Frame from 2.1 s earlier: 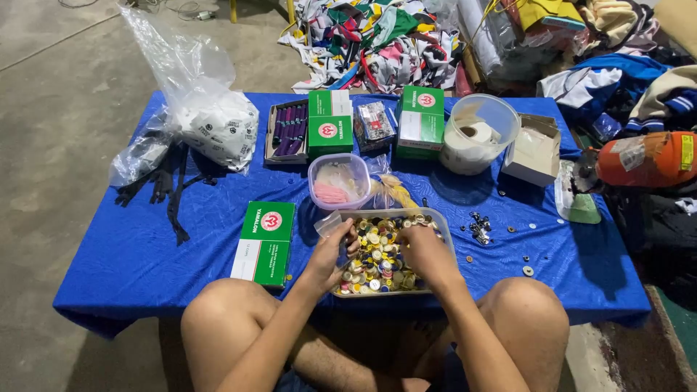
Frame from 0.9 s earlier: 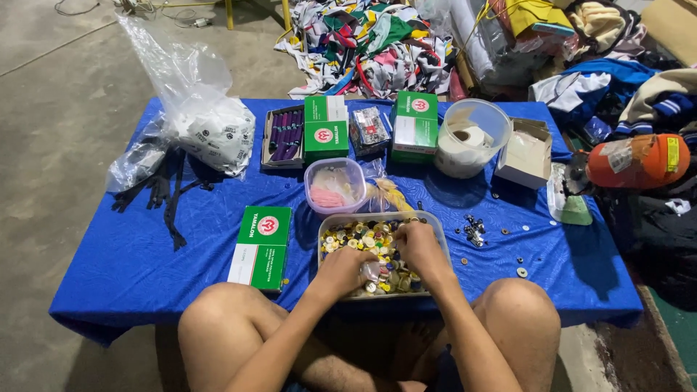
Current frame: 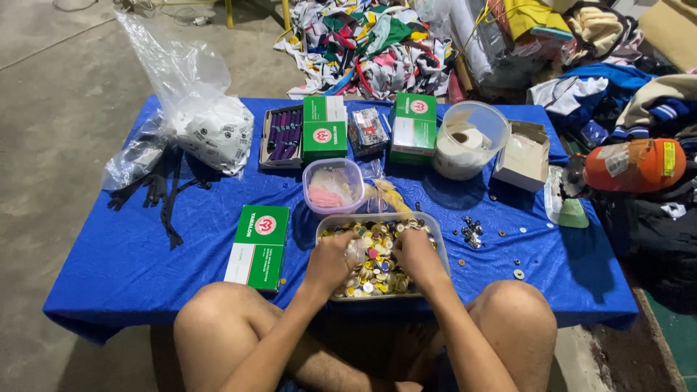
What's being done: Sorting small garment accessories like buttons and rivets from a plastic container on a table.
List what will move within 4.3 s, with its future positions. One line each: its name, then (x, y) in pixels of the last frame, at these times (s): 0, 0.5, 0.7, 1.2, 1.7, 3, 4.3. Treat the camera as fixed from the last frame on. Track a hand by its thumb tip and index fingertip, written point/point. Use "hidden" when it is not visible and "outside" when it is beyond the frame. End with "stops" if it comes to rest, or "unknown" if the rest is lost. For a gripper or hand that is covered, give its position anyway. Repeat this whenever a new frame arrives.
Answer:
small clear plastic bag: (355, 252) (347, 265) (357, 264) (358, 255) (332, 232) (372, 252) (375, 253)
left hand: (353, 257)/(360, 239) (341, 266)/(349, 255) (353, 270)/(358, 253) (356, 260)/(366, 247) (351, 223)/(366, 228) (378, 234)/(386, 245) (390, 263)/(383, 255)
right hand: (397, 256)/(396, 255) (391, 264)/(383, 263) (398, 266)/(390, 266) (388, 258)/(386, 260) (372, 232)/(371, 224) (385, 228)/(364, 237) (410, 198)/(402, 231)

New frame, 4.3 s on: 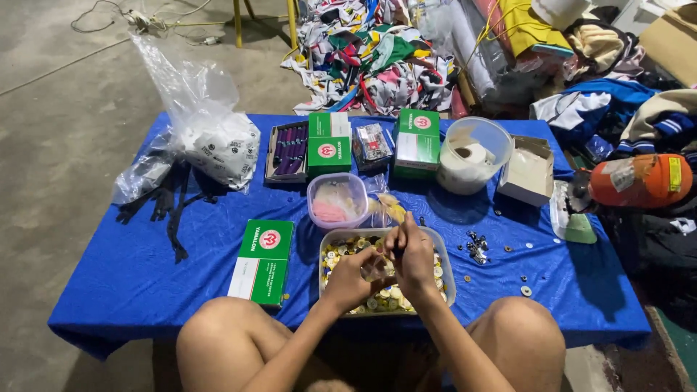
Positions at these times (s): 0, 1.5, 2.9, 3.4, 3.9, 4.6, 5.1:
small clear plastic bag: (376, 268) (368, 268) (351, 259) (360, 264) (342, 249) stops
left hand: (392, 278)/(384, 269) (393, 279)/(387, 263) (347, 262)/(349, 261) (362, 269)/(365, 257) (365, 250)/(365, 239) (364, 248)/(359, 236) (370, 251)/(362, 236)
right hand: (411, 212)/(403, 245) (405, 231)/(351, 221) (365, 272)/(361, 270) (368, 262)/(363, 257) (372, 251)/(368, 243) (367, 251)/(365, 243) (366, 247)/(366, 240)

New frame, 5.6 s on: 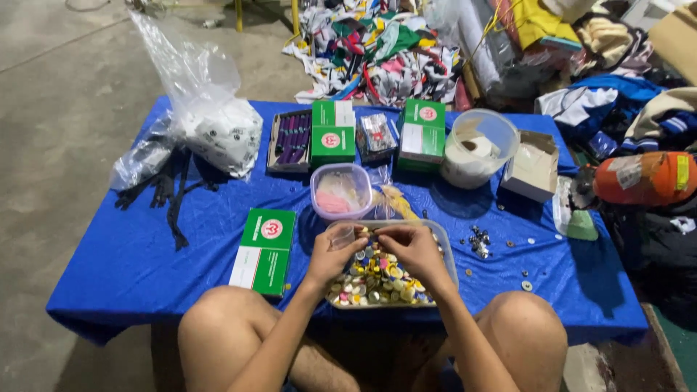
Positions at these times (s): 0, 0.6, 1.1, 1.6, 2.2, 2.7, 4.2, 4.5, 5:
small clear plastic bag: (342, 236) (345, 237) (343, 237) (339, 235) (355, 246) (364, 260) (365, 266) (363, 265) (364, 259)
left hand: (372, 239)/(364, 225) (378, 244)/(371, 228) (372, 239)/(367, 226) (364, 231)/(366, 225) (377, 239)/(380, 235) (380, 262)/(377, 257) (363, 272)/(370, 260) (364, 268)/(367, 256) (362, 262)/(369, 256)
right hand: (377, 240)/(375, 230) (372, 250)/(370, 237) (376, 243)/(376, 235) (371, 251)/(366, 238) (386, 236)/(384, 232) (376, 261)/(360, 243) (389, 256)/(384, 254) (393, 278)/(393, 269) (401, 257)/(398, 254)

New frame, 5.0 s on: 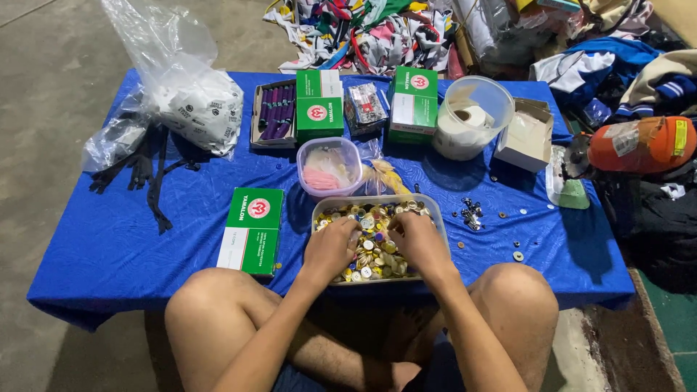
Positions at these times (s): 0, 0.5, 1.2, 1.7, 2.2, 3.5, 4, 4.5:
small clear plastic bag: (354, 236) (352, 235) (345, 229) (354, 232) (352, 234) (345, 226) (349, 229) (353, 232)
left hand: (352, 240)/(359, 232) (358, 236)/(358, 233) (362, 225)/(360, 218) (373, 240)/(372, 211) (373, 230)/(376, 218) (361, 222)/(366, 218) (374, 236)/(359, 230) (355, 237)/(349, 229)
right hand: (391, 233)/(389, 230) (376, 240)/(375, 239) (372, 219)/(369, 211) (364, 235)/(360, 225) (367, 239)/(360, 231) (398, 231)/(403, 229) (335, 265)/(319, 248) (391, 235)/(395, 237)

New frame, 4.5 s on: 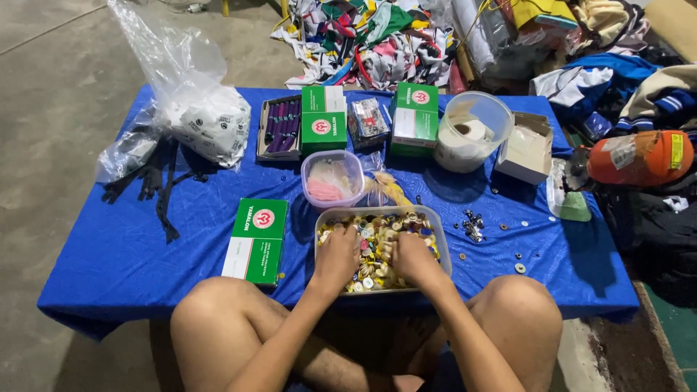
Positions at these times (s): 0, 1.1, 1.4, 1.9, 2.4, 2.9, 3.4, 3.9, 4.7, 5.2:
left hand: (357, 246)/(352, 239) (364, 238)/(365, 232) (367, 237)/(366, 231) (362, 231)/(365, 226) (365, 232)/(367, 228) (366, 237)/(368, 229) (366, 248)/(366, 240) (364, 251)/(365, 243) (367, 233)/(367, 230) (367, 241)/(366, 235)
right hand: (393, 246)/(398, 248) (375, 241)/(371, 234) (370, 241)/(366, 235) (371, 239)/(367, 229) (370, 232)/(367, 224) (370, 234)/(366, 226) (384, 240)/(382, 238) (373, 250)/(372, 246) (373, 233)/(375, 229) (368, 235)/(365, 230)

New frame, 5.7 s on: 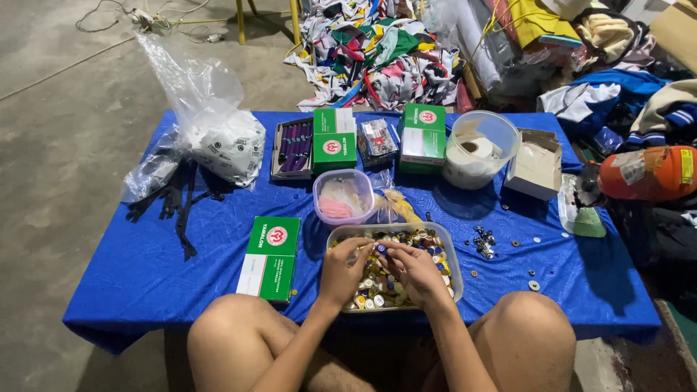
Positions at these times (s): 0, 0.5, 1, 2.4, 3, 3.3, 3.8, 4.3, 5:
small clear plastic bag: (357, 256) (367, 258) (372, 262) (366, 247) (357, 253) (347, 254) (356, 251) (358, 251) (362, 252)
left hand: (372, 244)/(376, 242) (382, 262)/(379, 255) (380, 273)/(375, 252) (364, 262)/(366, 239) (364, 250)/(365, 243) (359, 245)/(350, 244) (368, 261)/(361, 249) (366, 259)/(363, 245) (367, 254)/(369, 249)
right hand: (387, 252)/(381, 243) (405, 256)/(390, 232) (389, 260)/(373, 243) (411, 263)/(412, 256) (412, 267)/(410, 264) (410, 269)/(410, 266) (386, 260)/(381, 251) (382, 264)/(383, 262) (393, 271)/(387, 269)

